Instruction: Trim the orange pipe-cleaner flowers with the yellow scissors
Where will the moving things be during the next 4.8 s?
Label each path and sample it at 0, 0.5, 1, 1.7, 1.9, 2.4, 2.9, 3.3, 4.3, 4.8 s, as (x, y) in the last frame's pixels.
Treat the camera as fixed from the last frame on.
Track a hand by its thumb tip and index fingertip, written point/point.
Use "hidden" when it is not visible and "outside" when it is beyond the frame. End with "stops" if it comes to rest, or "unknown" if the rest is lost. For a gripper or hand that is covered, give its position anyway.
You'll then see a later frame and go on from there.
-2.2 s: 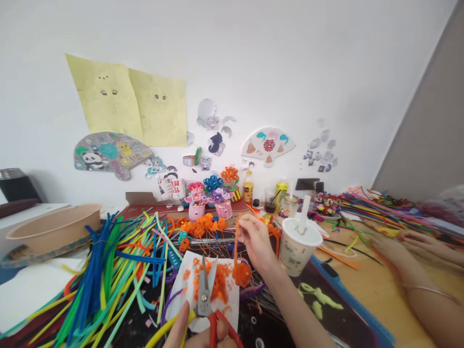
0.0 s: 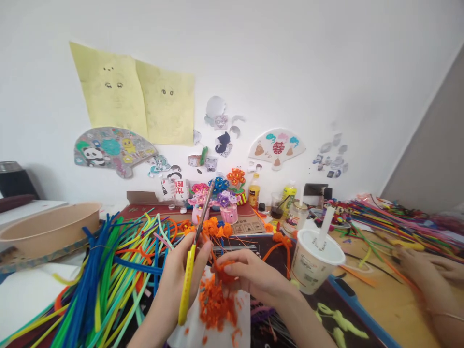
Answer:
scissors with yellow and red handles: (194, 247) (182, 243) (185, 243) (176, 244) (171, 247) (178, 243) (182, 245) (184, 246) (175, 248) (184, 248)
orange pipe-cleaner flower with stem: (227, 271) (228, 266) (231, 268) (228, 277) (227, 288) (231, 269) (229, 276) (229, 282) (226, 279) (221, 291)
left hand: (215, 243)/(208, 255) (203, 233)/(204, 254) (206, 239)/(213, 256) (202, 242)/(201, 262) (193, 239)/(199, 249) (200, 237)/(206, 247) unknown
right hand: (222, 269)/(217, 269) (220, 278)/(220, 267) (219, 293)/(226, 274) (222, 293)/(216, 290) (220, 321)/(217, 308) (219, 281)/(217, 279) (217, 288)/(217, 290) (216, 301)/(217, 298) (219, 302)/(215, 286) (219, 320)/(205, 305)

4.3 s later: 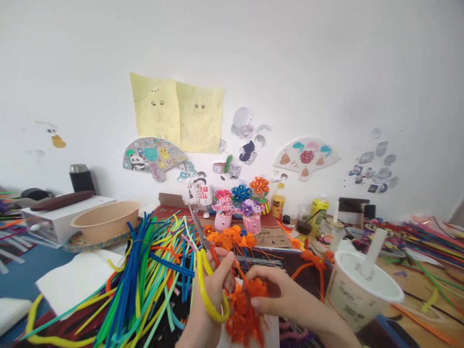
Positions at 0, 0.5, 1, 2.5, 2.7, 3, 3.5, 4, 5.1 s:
scissors with yellow and red handles: (204, 248) (212, 250) (219, 252) hidden (212, 249) (218, 247) (239, 258) stops
orange pipe-cleaner flower with stem: (255, 289) (254, 299) (255, 302) (257, 307) (249, 306) (256, 262) (267, 244) (266, 246) (269, 249)
right hand: (249, 311)/(243, 294) (254, 329)/(237, 310) (252, 334)/(239, 318) (267, 324)/(244, 301) (261, 324)/(245, 303) (260, 270)/(255, 255) (266, 251)/(263, 237) (264, 254)/(262, 236) (274, 248)/(267, 239)

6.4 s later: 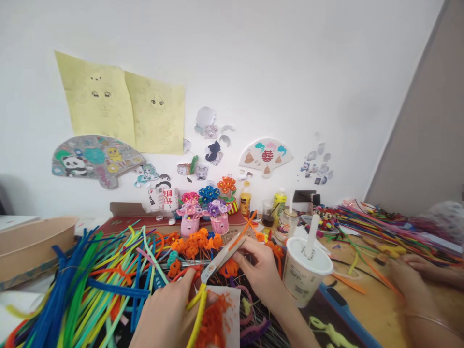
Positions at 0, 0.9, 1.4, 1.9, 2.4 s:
left hand: (201, 291)/(198, 288) (203, 294)/(200, 293) (202, 293)/(199, 296) (203, 296)/(201, 296) (203, 298)/(201, 302)

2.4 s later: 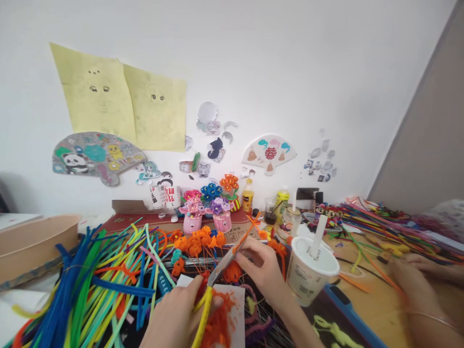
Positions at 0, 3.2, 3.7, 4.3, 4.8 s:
scissors with yellow and red handles: (212, 279) hidden hidden (216, 290) (215, 290)
orange pipe-cleaner flower with stem: (232, 270) (226, 277) (225, 280) (224, 284) (223, 284)
right hand: (236, 255)/(234, 259) (231, 256)/(231, 263) (230, 258)/(229, 265) (231, 259)/(231, 268) (230, 259)/(231, 270)

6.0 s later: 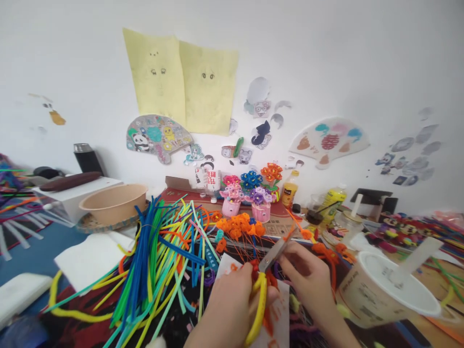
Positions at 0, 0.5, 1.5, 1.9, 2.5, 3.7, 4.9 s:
scissors with yellow and red handles: (263, 268) (224, 290) (214, 299) stops
orange pipe-cleaner flower with stem: (271, 277) (274, 275) (270, 272) (271, 272) (270, 274) (271, 279) (265, 286)
short red pipe cleaner: hidden hidden hidden hidden (176, 183) (133, 192) hidden
left hand: (270, 285)/(257, 286) (216, 311)/(211, 310) (183, 218)/(182, 211) unknown
right hand: (278, 256)/(279, 266) (282, 253)/(283, 256) (278, 249)/(277, 256) (278, 250)/(278, 257) (276, 251)/(276, 258) (275, 254)/(276, 263) (270, 265)/(271, 267)

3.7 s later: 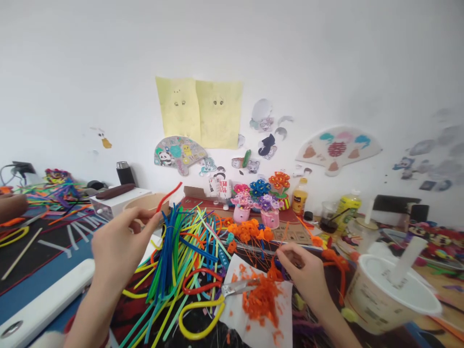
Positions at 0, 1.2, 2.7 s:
scissors with yellow and red handles: (226, 290) (226, 290) (214, 275)
left hand: (162, 215)/(157, 220) (104, 228)/(102, 222) (197, 288)/(201, 273)
right hand: (278, 251)/(279, 260) (275, 262)/(277, 265) (283, 249)/(284, 256)

